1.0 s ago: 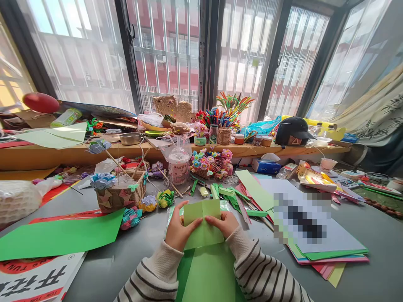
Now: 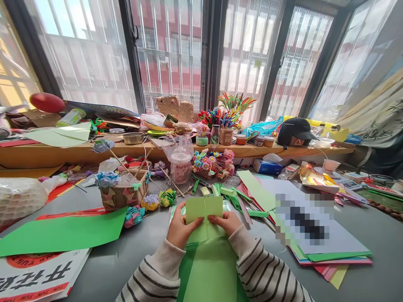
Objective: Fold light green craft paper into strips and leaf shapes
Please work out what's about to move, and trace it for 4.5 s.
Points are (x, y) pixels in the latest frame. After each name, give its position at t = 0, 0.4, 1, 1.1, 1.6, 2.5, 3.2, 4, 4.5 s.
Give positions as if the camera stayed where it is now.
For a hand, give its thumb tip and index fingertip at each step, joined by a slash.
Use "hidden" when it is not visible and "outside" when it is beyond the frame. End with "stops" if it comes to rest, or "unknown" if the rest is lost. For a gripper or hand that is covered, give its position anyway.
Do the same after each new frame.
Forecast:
small folded light green paper: (205, 219) (203, 218) (204, 217) (203, 218) (204, 217) (203, 214) (202, 213) (211, 215) (216, 230)
left hand: (204, 217)/(189, 202) (203, 216)/(192, 205) (203, 216)/(189, 203) (203, 216)/(190, 203) (204, 217)/(191, 205) (203, 216)/(190, 205) (203, 216)/(190, 204) (191, 203)/(186, 194) (203, 217)/(205, 200)
right hand: (209, 217)/(208, 219) (209, 214)/(209, 218) (208, 215)/(208, 218) (208, 215)/(207, 218) (208, 214)/(208, 218) (209, 216)/(209, 219) (208, 215)/(208, 217) (215, 212)/(211, 210) (216, 218)/(209, 217)

